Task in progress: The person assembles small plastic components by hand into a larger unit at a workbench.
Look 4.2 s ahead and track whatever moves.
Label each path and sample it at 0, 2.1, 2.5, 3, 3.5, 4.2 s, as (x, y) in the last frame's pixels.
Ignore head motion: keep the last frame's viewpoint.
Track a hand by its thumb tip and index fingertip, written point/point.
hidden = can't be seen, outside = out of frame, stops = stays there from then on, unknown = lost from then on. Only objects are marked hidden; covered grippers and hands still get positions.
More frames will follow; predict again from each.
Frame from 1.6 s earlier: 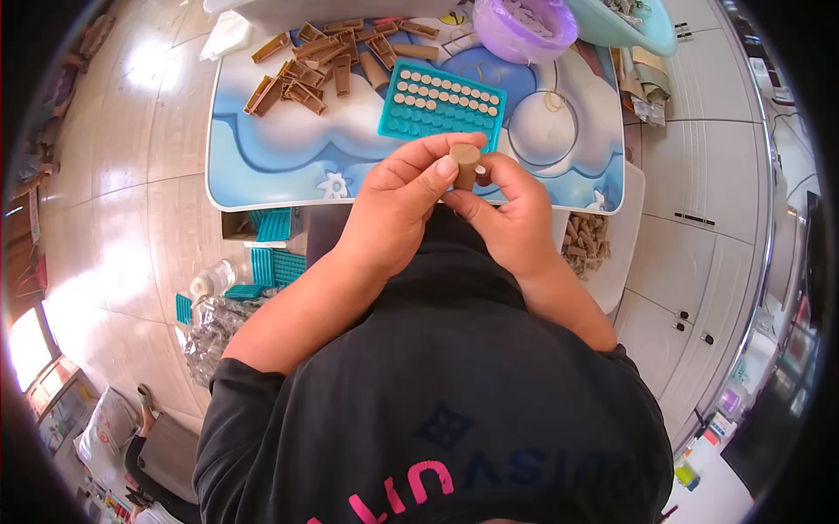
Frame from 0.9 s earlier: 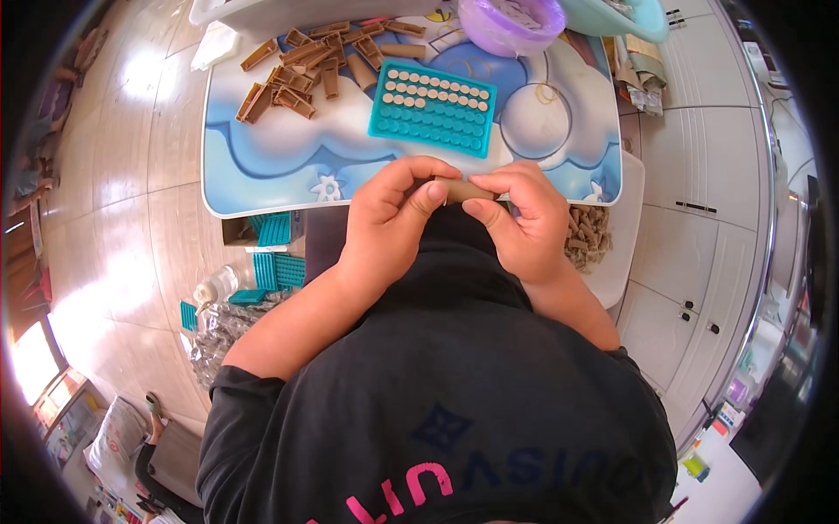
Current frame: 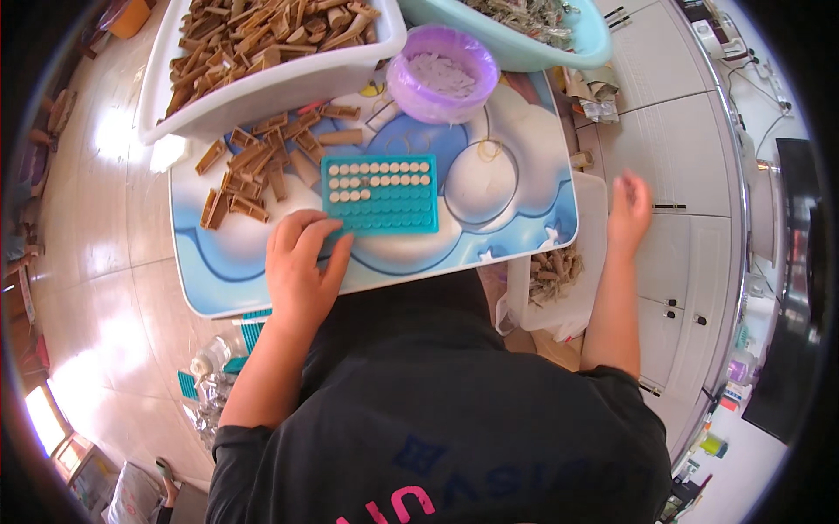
bunch of wire string lights: hidden outside outside outside hidden (527, 146)
left hand: (344, 242)/(334, 225) (336, 251)/(331, 235) (332, 247)/(328, 233) (334, 242)/(328, 229) (332, 233)/(328, 222) (329, 230)/(327, 220)
right hand: (617, 180)/(624, 172) outside unknown

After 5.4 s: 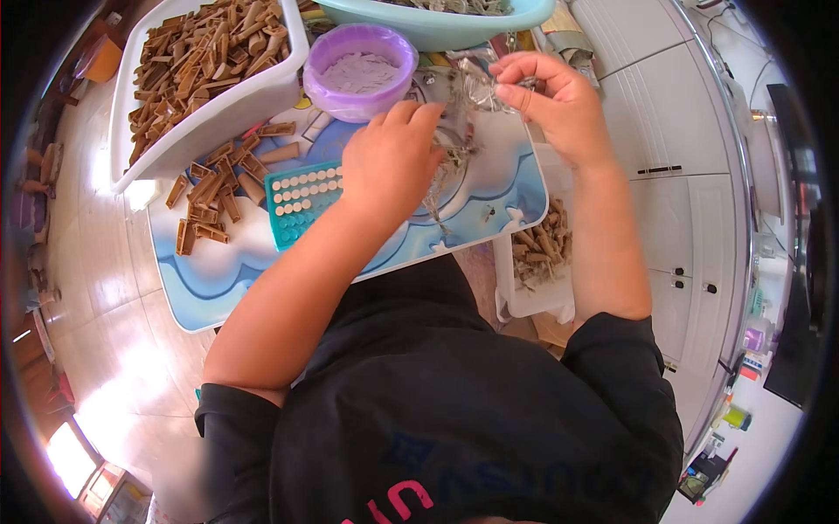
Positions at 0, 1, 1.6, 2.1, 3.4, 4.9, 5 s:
bunch of wire string lights: (461, 111) (443, 133) stops
wire string light with small circuit board: hidden hidden (480, 195) (452, 237) (440, 248) (366, 275) (365, 275)
left hand: (442, 150)/(441, 111) (426, 220)/(426, 207) (413, 253)/(416, 246) (447, 237)/(441, 219) (363, 236)/(380, 234) (372, 286)/(365, 279) (369, 290)/(357, 278)
right hand: (499, 88)/(501, 79) (505, 190)/(509, 185) (486, 216)/(498, 209) (466, 250)/(464, 240) (450, 250)/(435, 240) (383, 272)/(377, 270) (380, 269)/(376, 262)

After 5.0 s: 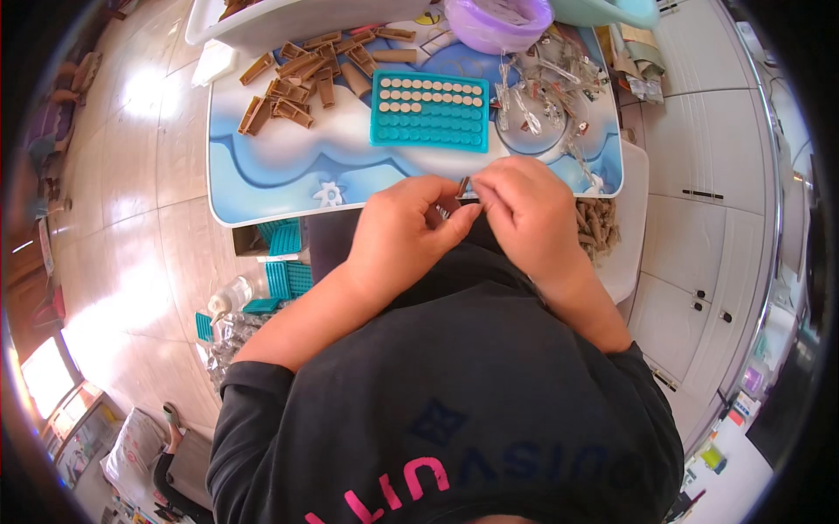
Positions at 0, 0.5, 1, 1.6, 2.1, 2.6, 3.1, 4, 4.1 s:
wire string light with small circuit board: (465, 191) (513, 175) (470, 195) (454, 209) (434, 188) stops
brown plastic housing half: hidden hidden (267, 123) (291, 134) (417, 193) (425, 206) stops
left hand: (465, 208)/(453, 194) (290, 107)/(279, 98) (333, 126)/(327, 111) (312, 139)/(298, 98) (415, 165)/(436, 157) (417, 183)/(437, 165) (420, 178)/(442, 159) (423, 176)/(442, 166) (423, 176)/(442, 167)
right hand: (482, 189)/(484, 179) (516, 170)/(505, 164) (473, 190)/(466, 184) (460, 201)/(454, 198) (444, 187)/(444, 178) (444, 184)/(441, 178) (448, 180)/(453, 173) stops

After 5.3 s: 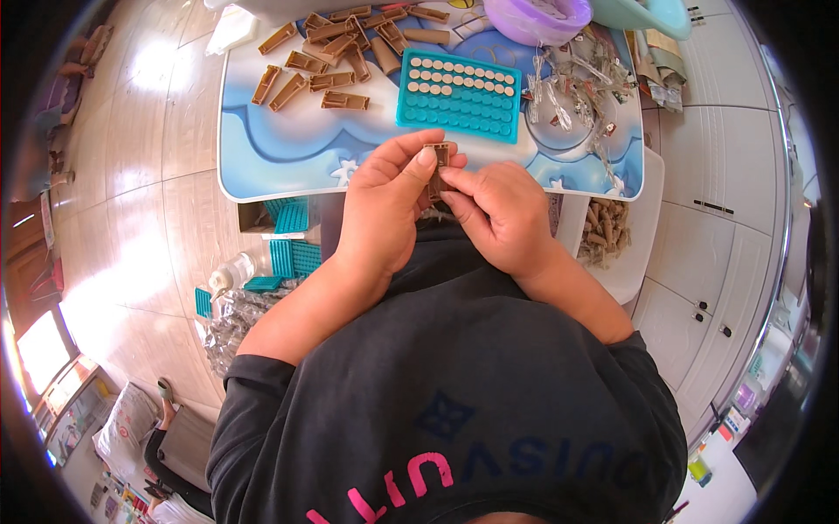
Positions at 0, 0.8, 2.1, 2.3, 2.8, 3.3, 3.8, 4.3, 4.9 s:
wire string light with small circuit board: (438, 162) (411, 143) (410, 140) (410, 140) (412, 140) (407, 149) (403, 148) (402, 146) (415, 166)
brown plastic housing half: (437, 172) (410, 149) (410, 143) (411, 144) (411, 143) (405, 145) (402, 152) (402, 150) (413, 164)
brown plastic cover half: (337, 46) (337, 46) (337, 46) (337, 46) (337, 46) (337, 46) (337, 46) (344, 44) (421, 133)
silver button battery: (446, 90) (447, 92) (408, 127) (410, 132) (410, 132) hidden hidden hidden hidden
silver button battery: (435, 89) (435, 89) (413, 124) (411, 129) (413, 128) hidden hidden hidden hidden
silver button battery: (423, 88) (423, 88) (423, 88) (423, 88) (421, 106) (403, 121) hidden hidden hidden
left hand: (425, 148)/(440, 134) (394, 129)/(410, 119) (400, 129)/(411, 117) (399, 129)/(409, 116) (399, 126)/(410, 117) (393, 125)/(405, 117) (391, 127)/(408, 123) (390, 124)/(406, 122) (405, 132)/(424, 133)
right hand: (449, 195)/(452, 177) (459, 99)/(459, 91) (429, 128)/(432, 120) (429, 126)/(432, 117) (431, 111)/(436, 102) (418, 137)/(411, 123) (380, 65)/(374, 49) (367, 37)/(354, 27) (431, 165)/(419, 97)

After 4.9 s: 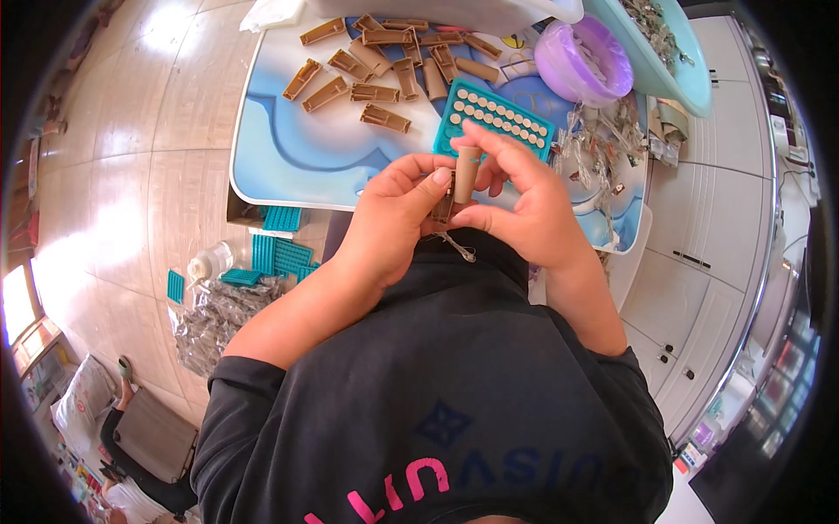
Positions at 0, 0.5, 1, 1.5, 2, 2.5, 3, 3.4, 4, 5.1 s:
wire string light with small circuit board: (444, 200) (437, 192) (436, 191) (442, 182) (441, 184) (440, 187) (441, 183) (440, 186) (454, 193) (447, 195)
brown plastic cover half: (465, 174) (455, 182) (451, 188) (467, 164) (516, 68) stops
silver button battery: hidden hidden hidden hidden hidden (450, 165) (480, 142) hidden hidden (485, 139)
left hand: (443, 166)/(457, 168) (430, 156)/(450, 153) (420, 153)/(454, 152) (426, 152)/(458, 145) unknown
right hand: (466, 205)/(467, 135) (453, 217)/(464, 148) (450, 223)/(460, 156) (456, 196)/(472, 129) (503, 104)/(523, 70) (462, 170)/(461, 154) (487, 149)/(492, 142) (465, 169)/(464, 151) (475, 169)/(474, 164) (460, 184)/(469, 173)

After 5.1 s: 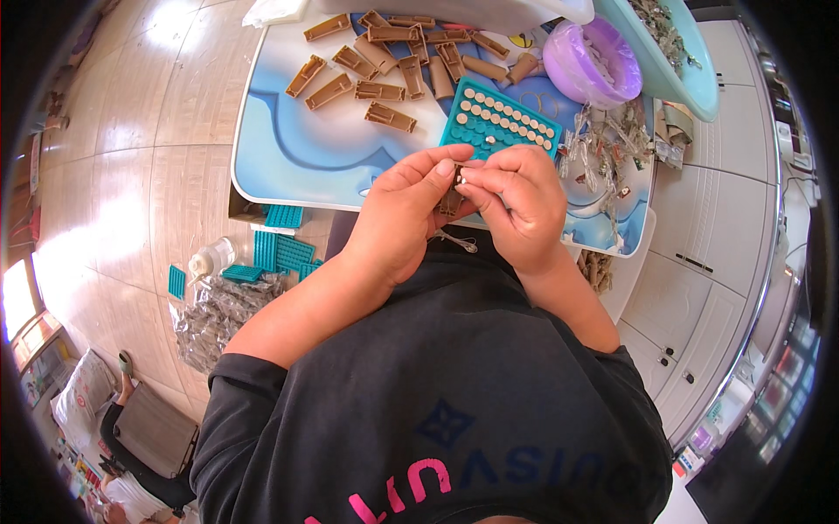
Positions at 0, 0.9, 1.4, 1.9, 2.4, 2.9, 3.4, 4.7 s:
wire string light with small circuit board: (451, 195) (446, 188) (431, 190) (430, 197) (430, 196) (436, 198) (438, 196) (408, 175)
brown plastic housing half: (451, 194) (446, 188) (431, 190) (430, 197) (430, 196) (436, 195) (438, 195) (408, 177)
brown plastic cover half: (440, 77) (440, 77) (440, 77) (440, 77) (440, 77) (440, 77) (440, 77) (447, 122)
silver button battery: (490, 139) (490, 139) (490, 139) (490, 139) (487, 139) (450, 179) hidden hidden
left hand: (445, 159)/(467, 153) (438, 160)/(463, 149) (430, 168)/(455, 153) (437, 185)/(457, 165) (438, 186)/(459, 164) (446, 187)/(464, 167) (452, 182)/(463, 166) (402, 147)/(420, 137)
right hand: (465, 185)/(474, 173) (471, 189)/(476, 155) (490, 190)/(499, 161) (508, 155)/(511, 141) (492, 146)/(498, 137) (461, 186)/(473, 178) (469, 199)/(463, 180) (449, 145)/(435, 80)

